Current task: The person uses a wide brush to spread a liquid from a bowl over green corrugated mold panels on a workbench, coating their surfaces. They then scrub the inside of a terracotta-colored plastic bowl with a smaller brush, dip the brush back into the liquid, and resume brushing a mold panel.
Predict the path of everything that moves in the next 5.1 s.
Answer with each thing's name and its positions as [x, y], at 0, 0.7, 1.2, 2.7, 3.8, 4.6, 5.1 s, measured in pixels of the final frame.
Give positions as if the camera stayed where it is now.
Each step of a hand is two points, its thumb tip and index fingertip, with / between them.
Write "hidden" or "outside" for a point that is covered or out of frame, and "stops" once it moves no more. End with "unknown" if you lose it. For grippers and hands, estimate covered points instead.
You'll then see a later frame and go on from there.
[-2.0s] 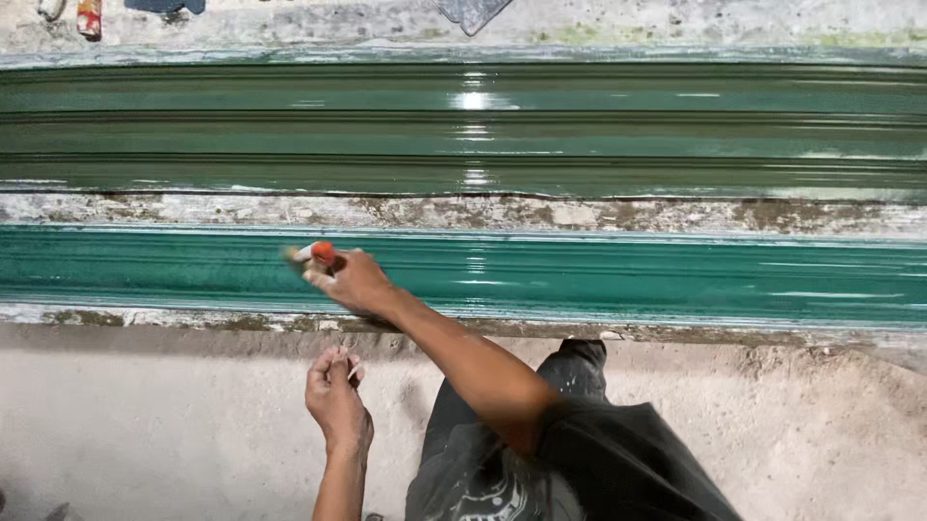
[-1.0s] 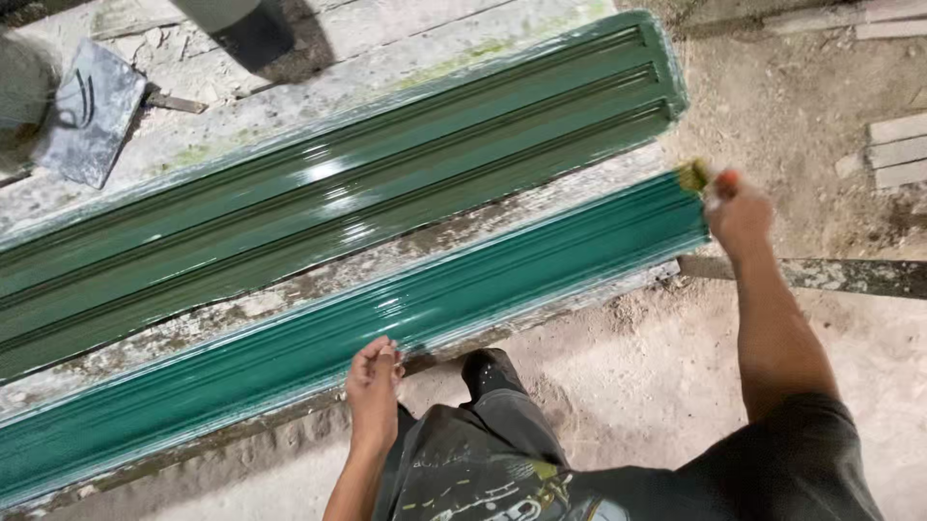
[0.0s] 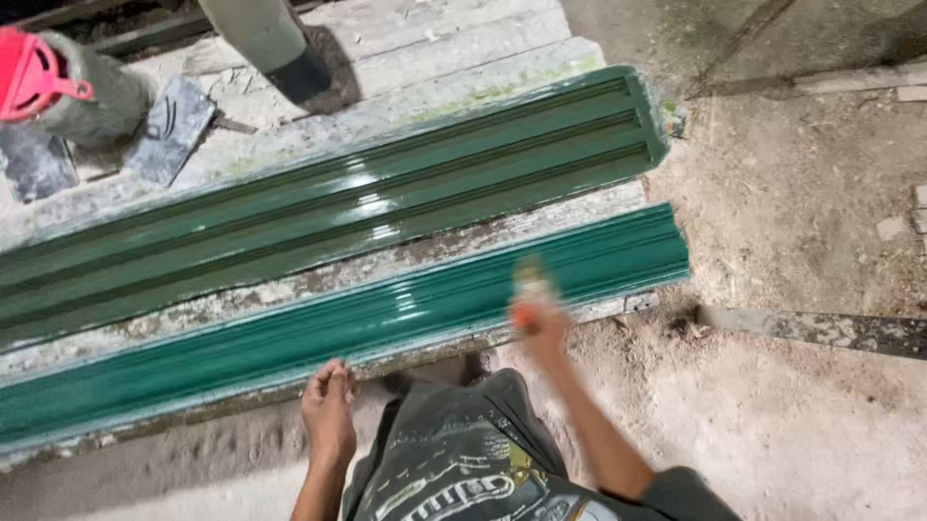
wide brush with red-tipped wooden handle: [530, 292] [530, 280] [150, 383] [736, 236] [176, 350] [128, 374] [155, 374]
left hand: [338, 367]/[340, 360] [289, 391]/[293, 385] [86, 472]/[90, 464] [297, 347]/[301, 342] [93, 492]/[107, 480] outside outside
right hand: [513, 300]/[517, 290] [520, 291]/[524, 277] [148, 397]/[138, 384] [730, 243]/[740, 240] [167, 365]/[167, 347] [132, 383]/[125, 370] [153, 388]/[152, 376]

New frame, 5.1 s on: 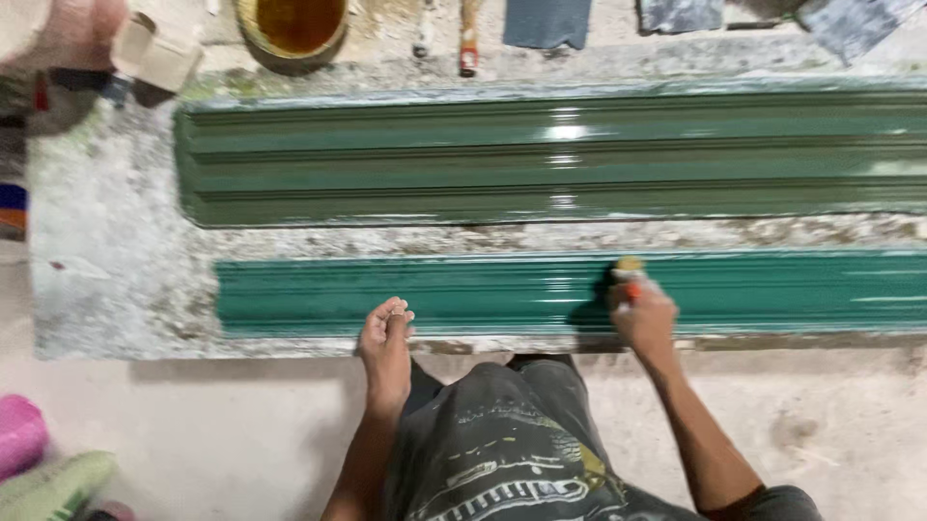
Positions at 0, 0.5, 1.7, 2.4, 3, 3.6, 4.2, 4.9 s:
wide brush with red-tipped wooden handle: [629, 279] [289, 282] [503, 321] [316, 320] [718, 314] [232, 317] [522, 265] [322, 277]
left hand: [398, 310]/[398, 302] [177, 337]/[182, 327] [283, 318]/[284, 311] [198, 354]/[198, 345] [320, 320]/[321, 312] [169, 375]/[171, 366] [236, 329]/[241, 330] [207, 343]/[209, 336]
right hand: [623, 294]/[623, 281] [279, 293]/[278, 280] [489, 341]/[499, 332] [322, 335]/[318, 315] [700, 312]/[716, 325] [223, 332]/[220, 319] [515, 288]/[520, 276] [331, 296]/[324, 276]

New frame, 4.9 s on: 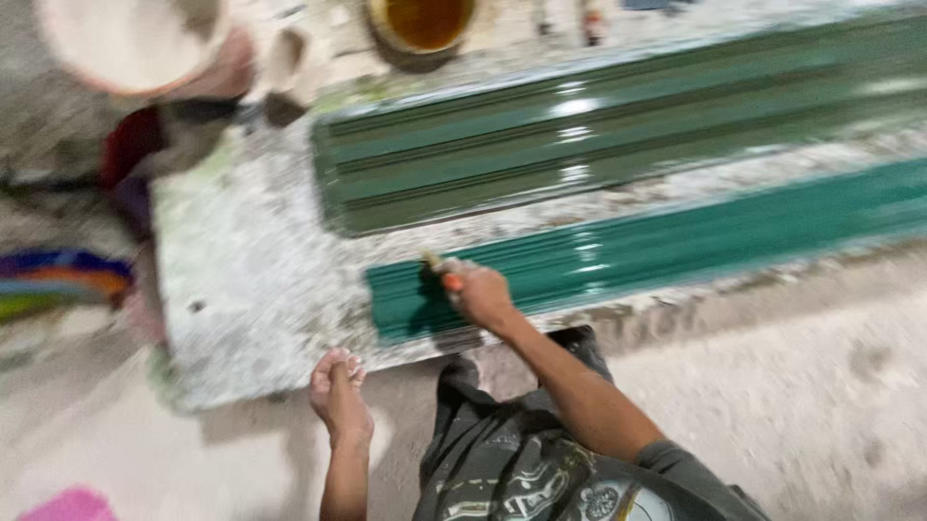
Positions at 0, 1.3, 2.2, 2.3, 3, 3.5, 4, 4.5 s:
wide brush with red-tipped wooden handle: [442, 272] [741, 216] outside outside outside [775, 197] [442, 262] [423, 257]
left hand: [340, 359]/[338, 354] [655, 208]/[648, 204] outside outside [849, 263]/[829, 259] [668, 384]/[652, 375] [485, 412]/[480, 405] [417, 366]/[418, 362]
right hand: [454, 289]/[444, 270] [718, 230]/[715, 224] outside outside outside [744, 211]/[742, 193] [434, 287]/[435, 271] [429, 263]/[428, 262]

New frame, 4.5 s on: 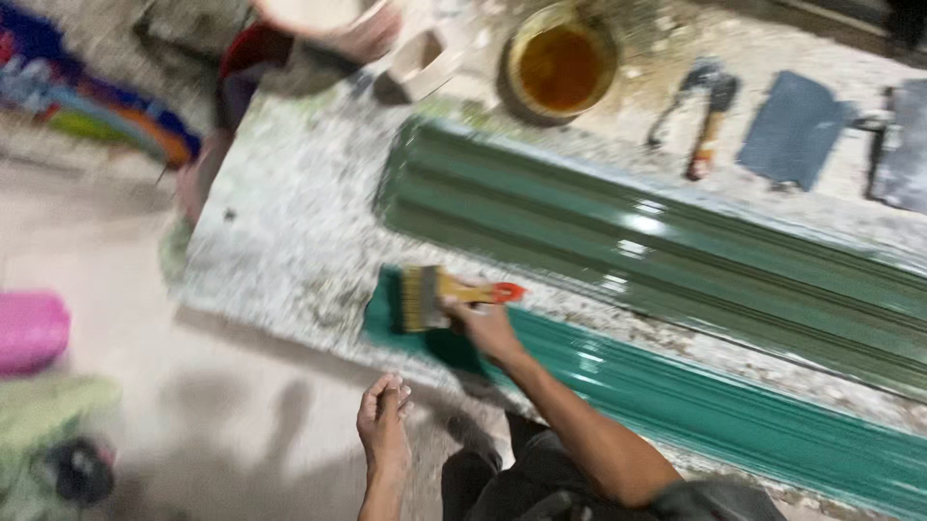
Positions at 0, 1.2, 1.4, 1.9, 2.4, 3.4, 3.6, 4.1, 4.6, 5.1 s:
wide brush with red-tipped wooden handle: [449, 295] [534, 43] stops
terracotta-colored plastic bowl: [326, 22] outside outside [90, 415] [6, 438] [79, 429] [76, 480] [105, 460] [123, 443] [165, 412]
left hand: [390, 384]/[393, 380] [330, 406]/[329, 401] [291, 401]/[291, 399] [51, 466]/[86, 424] [1, 486]/[39, 448] [29, 343]/[84, 332] [20, 433]/[77, 413] [50, 412]/[100, 393] [57, 361]/[101, 343] outside
right hand: [451, 302]/[451, 299] [363, 5]/[378, 18] [336, 27]/[360, 22] [198, 369]/[204, 353] outside/[56, 343] [211, 435]/[225, 416] [216, 454]/[234, 429] [210, 472]/[226, 445] [222, 479]/[242, 446] [225, 476]/[244, 441]

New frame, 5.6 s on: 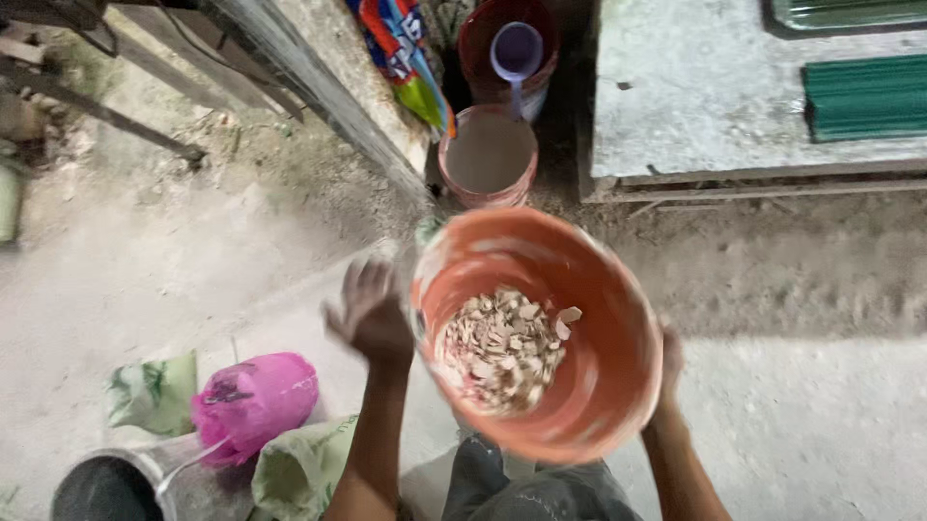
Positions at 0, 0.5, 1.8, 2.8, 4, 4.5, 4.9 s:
terracotta-colored plastic bowl: [536, 333] [471, 358] [501, 127] [673, 176] [680, 19] outside outside
left hand: [330, 310]/[361, 269] [394, 387]/[399, 351] [447, 169]/[463, 176] [568, 205]/[569, 189] [609, 117]/[607, 120] [598, 179]/[605, 196] [730, 109]/[716, 127]
right hand: [664, 338]/[633, 319] [542, 356]/[511, 366] [502, 167]/[568, 112] [728, 194]/[696, 209] [711, 94]/[743, 56] outside outside

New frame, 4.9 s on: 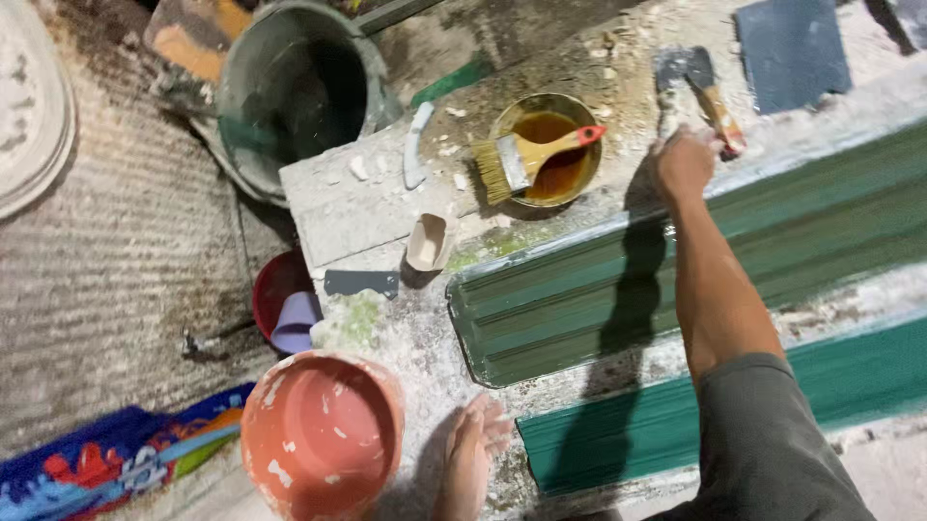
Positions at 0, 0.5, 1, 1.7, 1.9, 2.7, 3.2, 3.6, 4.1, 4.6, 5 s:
terracotta-colored plastic bowl: [322, 434] [322, 434] [350, 457] outside outside outside outside outside outside outside outside
small dark-bristled brush with whitish handle: [672, 95] [623, 216] [409, 491] [399, 451] [424, 435] [406, 422] [403, 430] [434, 430] [454, 424] [464, 415] [455, 429]
left hand: [472, 418]/[483, 400] [425, 473]/[430, 449] [380, 469]/[391, 455] [353, 509]/[331, 463] outside/[320, 476] [352, 510]/[327, 467] [353, 515]/[330, 466] [372, 510]/[340, 470] [392, 493]/[371, 450] [394, 497]/[381, 439] [379, 511]/[353, 465]
right hand: [656, 136]/[682, 126] [617, 266]/[602, 241] [435, 518]/[448, 480] [413, 443]/[417, 450] [431, 436]/[430, 415] [410, 431]/[411, 417] [413, 437]/[416, 418] [441, 426]/[444, 417] [463, 427]/[466, 412] [467, 423]/[471, 413] [443, 452]/[452, 428]

